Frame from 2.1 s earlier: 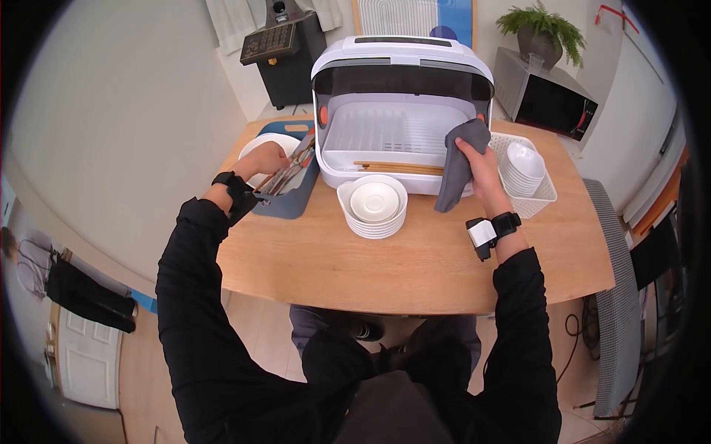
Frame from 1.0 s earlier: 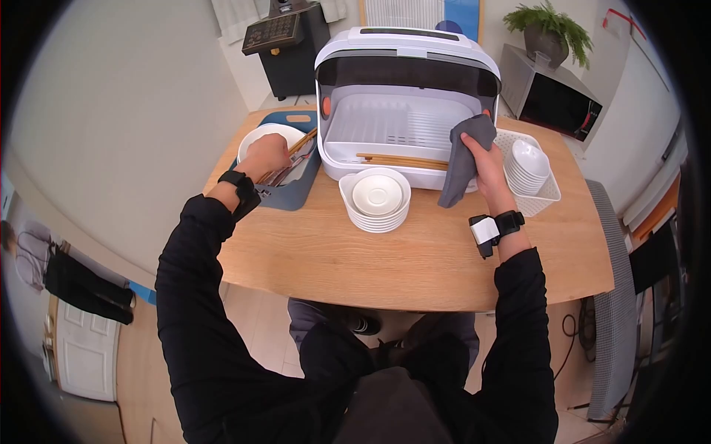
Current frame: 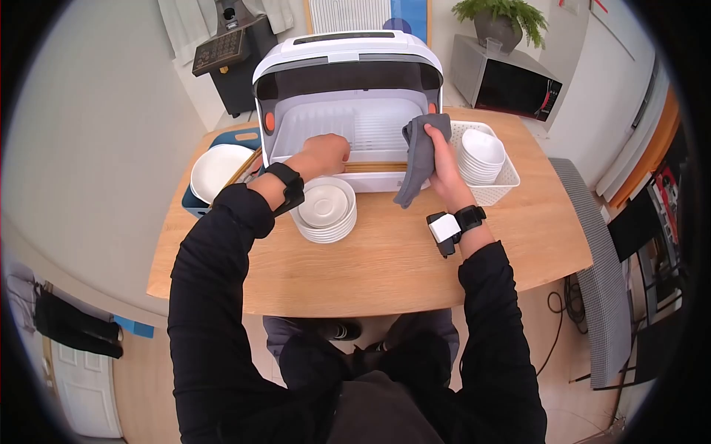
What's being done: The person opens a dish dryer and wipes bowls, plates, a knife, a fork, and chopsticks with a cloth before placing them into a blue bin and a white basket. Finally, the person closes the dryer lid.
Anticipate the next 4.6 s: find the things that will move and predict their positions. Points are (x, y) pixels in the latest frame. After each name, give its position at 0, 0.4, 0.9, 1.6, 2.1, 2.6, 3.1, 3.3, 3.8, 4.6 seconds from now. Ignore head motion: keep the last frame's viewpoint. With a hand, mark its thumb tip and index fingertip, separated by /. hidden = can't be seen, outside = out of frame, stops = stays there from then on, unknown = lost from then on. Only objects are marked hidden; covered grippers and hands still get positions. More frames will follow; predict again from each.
gray cloth: (420, 152) (414, 150) (414, 149) (415, 149) (393, 124) (337, 146) (364, 132) (381, 123) (389, 113) (362, 125)
pair of wooden chopsticks: (369, 165) (369, 165) (362, 165) (357, 161) (341, 141) (324, 134) (305, 126) (306, 122) (304, 92) (359, 88)
left hand: (341, 170)/(340, 163) (338, 170)/(338, 168) (336, 171)/(329, 171) (329, 162)/(325, 160) (307, 144)/(306, 139) (305, 140)/(308, 129) (287, 128)/(287, 121) (281, 127)/(281, 120) (268, 114)/(269, 114) (333, 143)/(336, 141)
right hand: (430, 124)/(421, 124) (427, 124)/(435, 107) (427, 125)/(433, 110) (427, 125)/(430, 113) (386, 116)/(405, 96) (347, 152)/(325, 123) (377, 137)/(352, 109) (394, 128)/(371, 102) (384, 93)/(393, 82) (346, 121)/(354, 102)

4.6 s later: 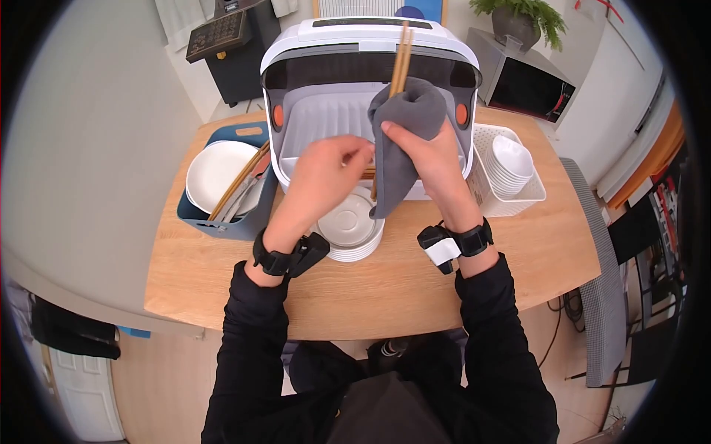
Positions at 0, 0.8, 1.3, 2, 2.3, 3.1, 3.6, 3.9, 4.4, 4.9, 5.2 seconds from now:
gray cloth: (402, 133) (380, 154) (377, 157) (432, 146) (442, 153) (442, 155) (441, 154) stops
pair of wooden chopsticks: (397, 87) (344, 108) (259, 114) (119, 190) (182, 171) (272, 123) (235, 120) (252, 155) (257, 181) (255, 189) (255, 189)
left hand: (366, 151)/(366, 148) (354, 116)/(360, 104) (224, 91)/(241, 76) (135, 117)/(142, 107) (210, 96)/(213, 93) (253, 115)/(251, 111) (230, 97)/(225, 98) (247, 137)/(241, 141) (251, 156)/(245, 155) (242, 167)/(237, 163) (235, 175)/(234, 168)
right hand: (385, 128)/(391, 104) (355, 170)/(356, 126) (358, 175)/(357, 125) (417, 143)/(432, 109) (431, 151)/(446, 121) (431, 152)/(444, 122) (430, 153)/(443, 124) (429, 154)/(442, 125) (426, 157)/(439, 128) stops

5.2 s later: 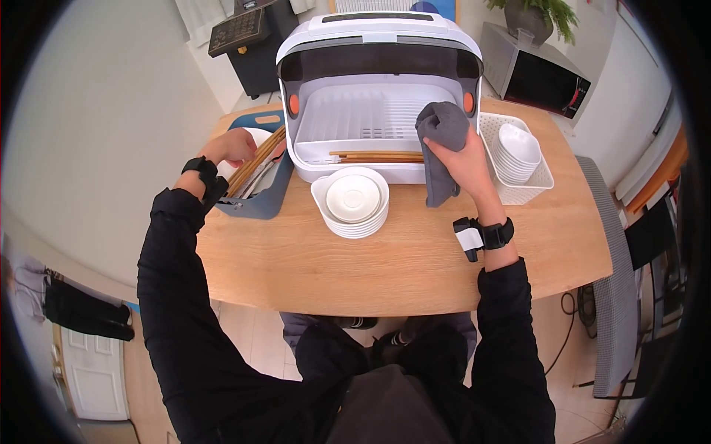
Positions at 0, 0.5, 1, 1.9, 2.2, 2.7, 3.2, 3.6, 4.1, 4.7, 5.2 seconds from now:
gray cloth: (440, 141) (446, 137) (455, 131) (457, 132) (456, 133) (456, 133) (457, 132) (456, 133) (453, 134) (423, 116) (359, 127)
pair of wooden chopsticks: hidden hidden (397, 154) (384, 147) (385, 151) (388, 155) (388, 155) (387, 155) (384, 155) (354, 124) (325, 108)
left hand: (253, 159)/(252, 153) (326, 138)/(326, 136) (367, 161)/(368, 154) (330, 155)/(333, 152) (332, 155)/(334, 153) (348, 162)/(344, 156) (345, 162)/(341, 159) (344, 164)/(342, 160) (342, 161)/(339, 158) (315, 124)/(318, 119) (316, 110)/(321, 101)
right hand: (428, 141)/(439, 114) (433, 138)/(447, 110) (442, 130)/(469, 102) (444, 131)/(467, 104) (444, 129)/(467, 104) (444, 130)/(465, 104) (446, 130)/(462, 107) (444, 131)/(461, 109) (441, 133)/(459, 108) (408, 124)/(423, 89) (358, 142)/(347, 99)

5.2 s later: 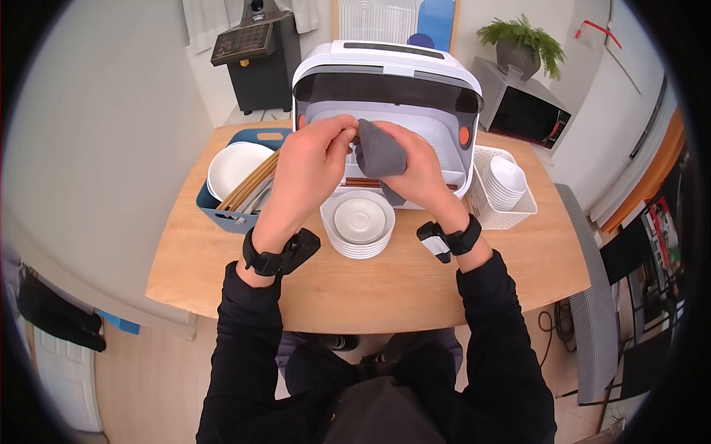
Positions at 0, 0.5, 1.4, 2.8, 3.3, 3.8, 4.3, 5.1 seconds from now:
gray cloth: (380, 153) (397, 148) (427, 141) (428, 125) (405, 131) (387, 157) (383, 154) (386, 150)
pair of wooden chopsticks: (354, 132) (345, 122) (362, 116) (374, 113) (415, 101) (359, 125) (349, 128) (345, 114)
left hand: (349, 133)/(353, 125) (325, 114)/(333, 109) (321, 109)/(324, 90) (351, 130)/(355, 125) (373, 150)/(376, 146) (361, 126)/(363, 113) (345, 116)/(350, 102) (343, 114)/(350, 103)
right hand: (376, 167)/(373, 126) (395, 152)/(387, 124) (438, 149)/(420, 119) (425, 112)/(421, 100) (394, 126)/(394, 115) (357, 175)/(362, 127) (357, 170)/(360, 127) (371, 164)/(371, 120)

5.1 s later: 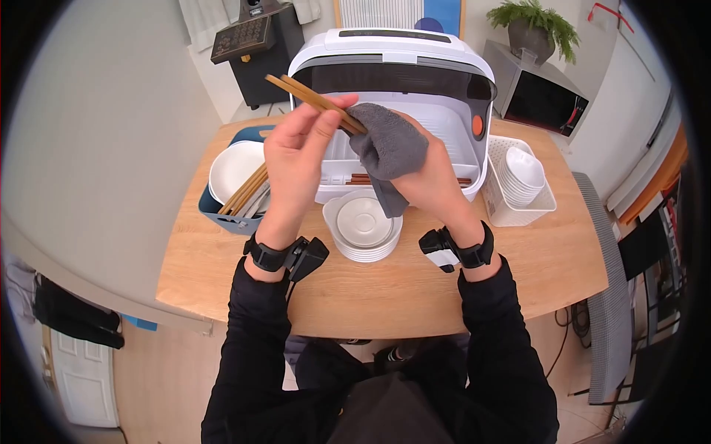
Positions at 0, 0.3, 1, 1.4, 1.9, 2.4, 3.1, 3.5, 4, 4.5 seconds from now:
gray cloth: (388, 150) (379, 151) (422, 180) (441, 142) (429, 155) (470, 144) (463, 175) (466, 177) (465, 179) (467, 168)
pair of wooden chopsticks: (337, 113) (304, 116) (323, 112) (350, 101) (404, 142) (310, 148) (235, 140) (256, 144) (254, 161) (260, 164)
left hand: (333, 113)/(342, 99) (275, 99)/(289, 85) (334, 103)/(348, 99) (358, 118)/(356, 107) (397, 158)/(398, 144) (302, 162)/(301, 153) (234, 145)/(228, 148) (254, 150)/(249, 152) (250, 165)/(246, 166) (256, 168)/(250, 164)
right hand: (371, 166)/(369, 116) (364, 166)/(362, 125) (400, 186)/(407, 152) (420, 148)/(433, 113) (429, 121)/(434, 103) (478, 117)/(484, 105) (470, 151)/(473, 145) (474, 155)/(477, 144) (474, 154)/(477, 143) (483, 143)/(484, 135)

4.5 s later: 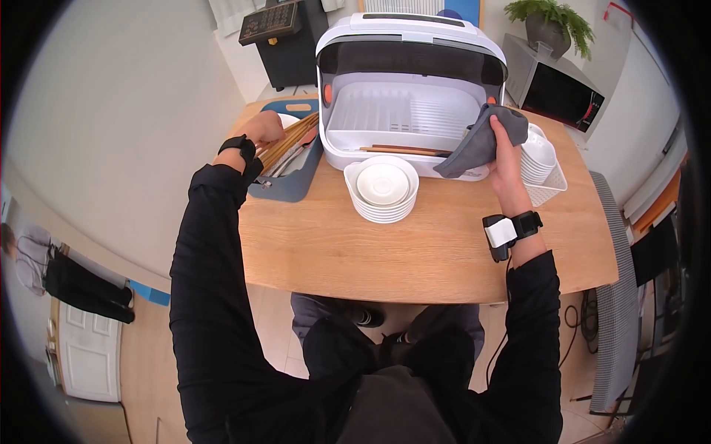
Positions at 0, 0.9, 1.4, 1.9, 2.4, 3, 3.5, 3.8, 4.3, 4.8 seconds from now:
gray cloth: (480, 141) (501, 118) (511, 116) (491, 112) (491, 125) (490, 123) (492, 120) (490, 119) (492, 116) (424, 124)
pair of wooden chopsticks: (407, 149) (407, 149) (407, 149) (407, 149) (437, 153) (436, 153) (434, 151) (433, 149) (428, 143) (407, 127)
left hand: (281, 137)/(275, 135) (302, 113)/(300, 110) (399, 145)/(396, 139) (392, 149)/(395, 147) (399, 149)/(388, 152) (403, 151)/(388, 154) (399, 154)/(394, 152) (398, 151)/(394, 149) (389, 141)/(389, 136) (401, 129)/(402, 122)
right hand: (493, 116)/(495, 111) (499, 107)/(516, 81) (510, 125)/(527, 88) (511, 131)/(501, 89) (509, 140)/(501, 103) (508, 137)/(500, 101) (511, 137)/(504, 98) (510, 137)/(503, 98) (501, 126)/(507, 85) (427, 139)/(419, 84)

